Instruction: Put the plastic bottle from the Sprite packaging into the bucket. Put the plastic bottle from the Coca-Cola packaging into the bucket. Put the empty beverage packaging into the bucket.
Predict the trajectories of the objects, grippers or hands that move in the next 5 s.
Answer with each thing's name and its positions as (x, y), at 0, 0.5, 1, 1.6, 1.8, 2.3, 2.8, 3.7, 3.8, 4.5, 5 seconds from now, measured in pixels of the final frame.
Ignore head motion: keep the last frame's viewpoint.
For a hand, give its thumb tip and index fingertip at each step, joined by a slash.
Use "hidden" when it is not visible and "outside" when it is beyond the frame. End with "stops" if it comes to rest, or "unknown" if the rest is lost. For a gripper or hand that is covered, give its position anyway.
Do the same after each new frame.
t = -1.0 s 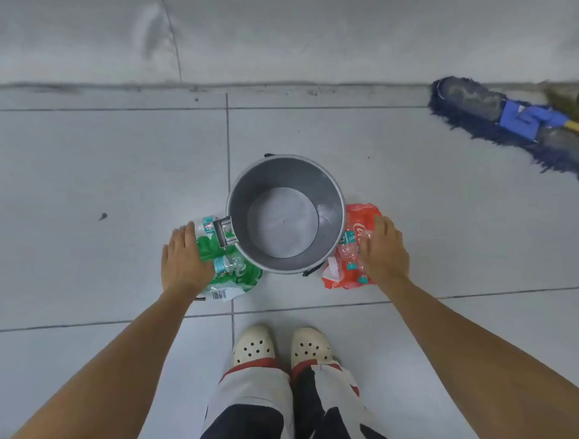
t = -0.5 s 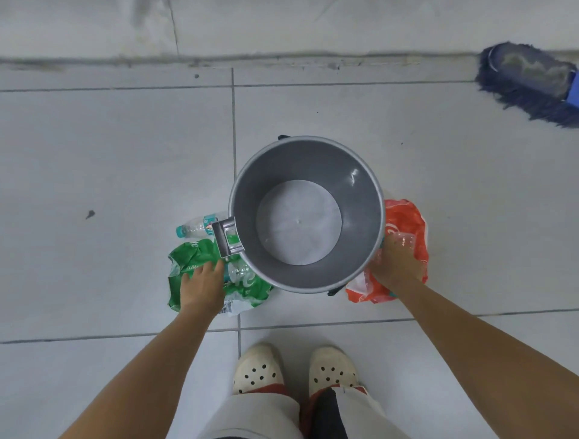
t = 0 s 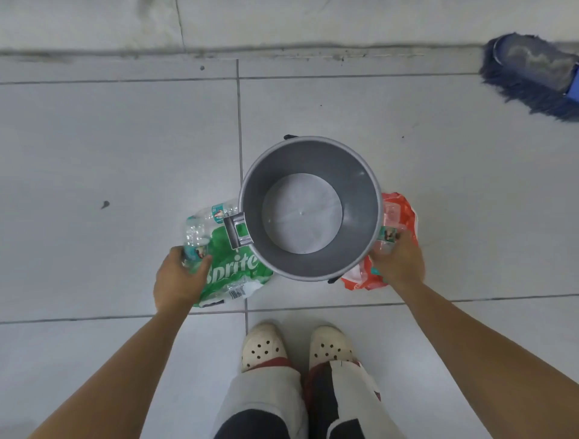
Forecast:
clear plastic bottle with teal label: (194, 244) (250, 214) (292, 234) stops
clear plastic bottle with teal label: (387, 233) (384, 203) (320, 213) stops
clear plastic bottle with teal label: (218, 214) (218, 214) (218, 214) (218, 214) (218, 214) (196, 207) (220, 227) hidden hidden (305, 219) (305, 219)
clear plastic bottle with teal label: (395, 245) (395, 245) (395, 245) (395, 245) (385, 239) (400, 249) (407, 219) hidden hidden (310, 217) (310, 217)
green Sprite plastic packaging: (228, 268) (228, 268) (228, 268) (228, 268) (228, 268) (228, 268) (228, 268) (228, 268) (228, 268) (226, 272) (217, 275)
left hand: (208, 255)/(190, 254) (272, 228)/(241, 224) (227, 243)/(178, 231) (222, 232)/(214, 200) (229, 222)/(226, 209) (198, 195)/(175, 189) (227, 197)/(203, 187) (222, 251)/(174, 228) (220, 261)/(181, 237) (257, 292)/(245, 259) (238, 286)/(242, 273)
right hand: (365, 244)/(391, 237) (372, 223)/(402, 203) (398, 238)/(429, 221) (376, 232)/(401, 223) (368, 236)/(397, 224) (384, 241)/(415, 231) (398, 206)/(432, 173) (421, 231)/(455, 215) (418, 243)/(448, 227) (341, 280)/(362, 248) (365, 271)/(371, 256)

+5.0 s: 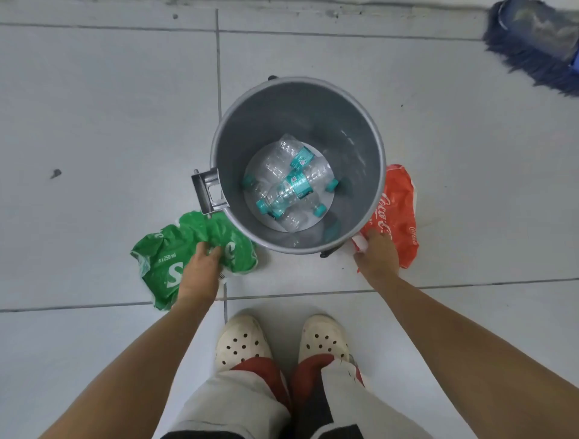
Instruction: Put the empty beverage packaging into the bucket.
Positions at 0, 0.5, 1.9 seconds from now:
green Sprite plastic packaging: (190, 256) (17, 202) (322, 108)
red Coca-Cola plastic packaging: (389, 219) (512, 165) hidden
left hand: (215, 269)/(221, 254) (57, 257)/(98, 195) (356, 204)/(353, 109)
right hand: (359, 252)/(366, 235) (481, 232)/(494, 206) (522, 237)/(531, 143)

